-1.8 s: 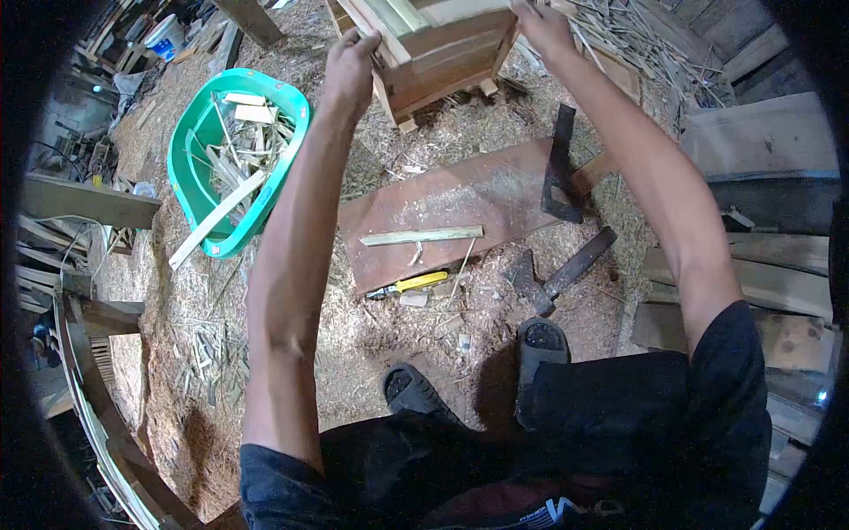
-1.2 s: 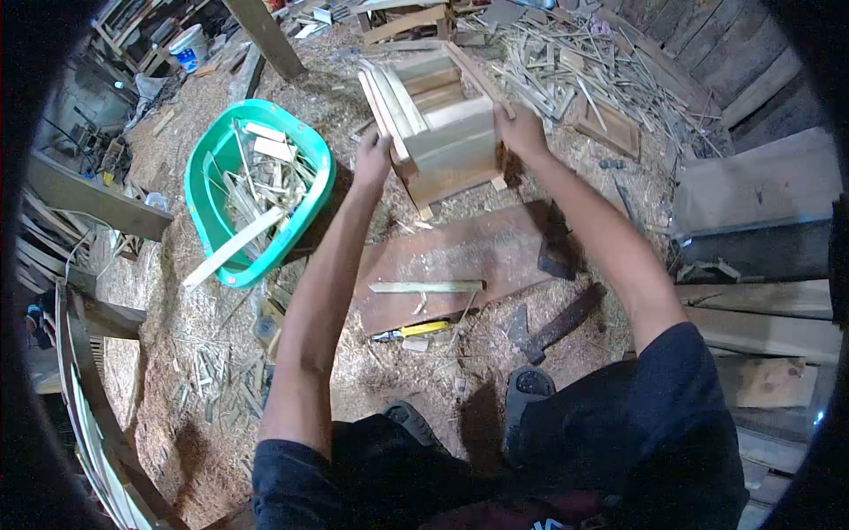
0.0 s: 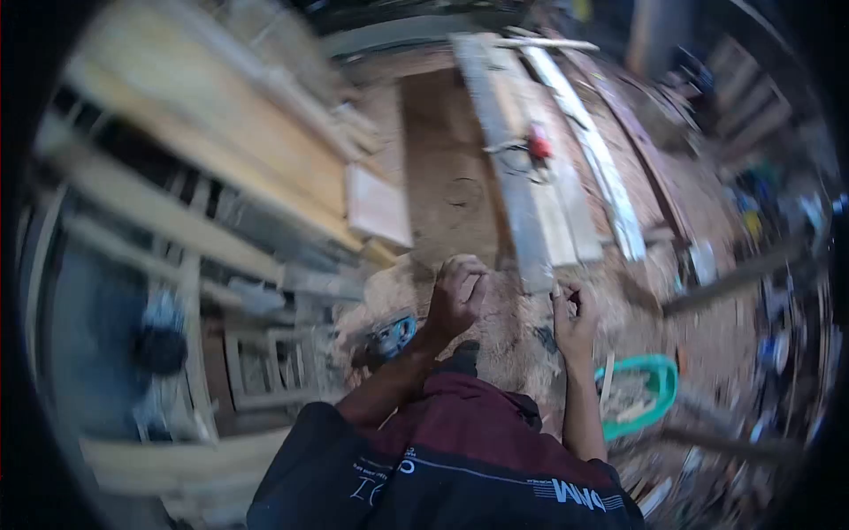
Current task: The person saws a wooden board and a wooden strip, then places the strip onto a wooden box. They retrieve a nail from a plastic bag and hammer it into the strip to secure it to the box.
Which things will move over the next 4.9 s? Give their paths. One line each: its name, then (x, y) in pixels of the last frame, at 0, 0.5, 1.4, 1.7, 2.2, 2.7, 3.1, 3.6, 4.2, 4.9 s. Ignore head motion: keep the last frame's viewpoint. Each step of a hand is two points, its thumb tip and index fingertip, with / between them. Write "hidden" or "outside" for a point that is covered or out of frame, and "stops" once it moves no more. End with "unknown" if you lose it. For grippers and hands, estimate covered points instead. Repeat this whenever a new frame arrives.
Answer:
black plastic bag: (161, 350) (161, 350) (151, 343) (180, 293) (456, 311) (537, 419) (551, 376) (562, 378) (564, 379) (555, 382)
left hand: (484, 281)/(483, 275) (321, 351)/(321, 350) (151, 362)/(149, 367) (180, 323)/(187, 316) (444, 323)/(455, 320) (520, 420)/(523, 414) (544, 360)/(538, 364) (556, 366)/(555, 356) (559, 377)/(568, 376) (553, 385)/(555, 375)
right hand: (559, 294)/(563, 287) (369, 300)/(369, 293) (169, 334)/(171, 326) (202, 271)/(201, 276) (502, 326)/(503, 320) (532, 434)/(534, 433) (551, 394)/(552, 395) (563, 391)/(571, 394) (554, 394)/(567, 388) (548, 397)/(549, 396)

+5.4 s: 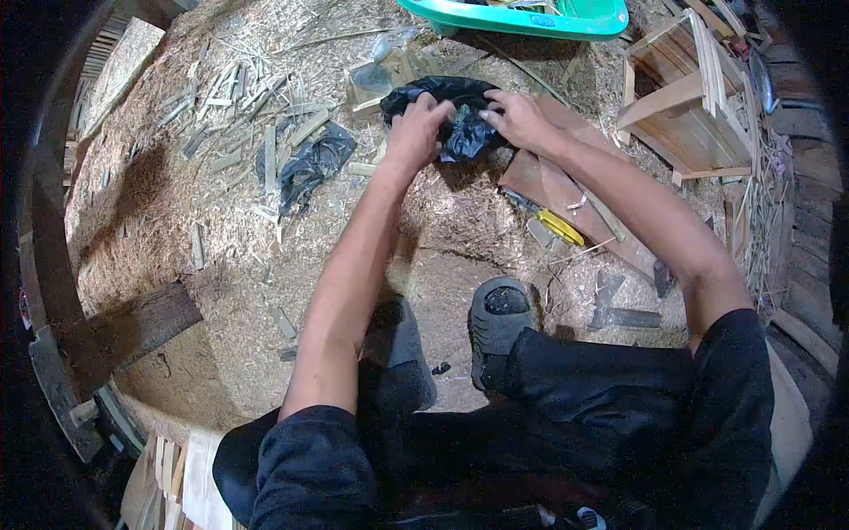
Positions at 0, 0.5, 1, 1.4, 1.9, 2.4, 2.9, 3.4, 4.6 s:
black plastic bag: (444, 117) (436, 126) (433, 130) (429, 130) (431, 131) (430, 130) (441, 124) stops
small nail: hidden hidden hidden hidden hidden (439, 114) (472, 87) (589, 120) (615, 229)
left hand: (435, 131)/(441, 110) (434, 146)/(430, 122) (427, 159)/(438, 132) (431, 153)/(424, 126) (431, 152)/(425, 131) (424, 150)/(421, 132) (450, 96)/(445, 90) (587, 125)/(577, 114) (609, 234)/(617, 228)
right hand: (483, 114)/(483, 95) (478, 141)/(461, 115) (476, 147)/(457, 125) (470, 130)/(461, 120) (457, 126)/(442, 120) (442, 116)/(440, 112) (477, 82)/(472, 84) (594, 124)/(592, 115) (596, 301)/(622, 291)

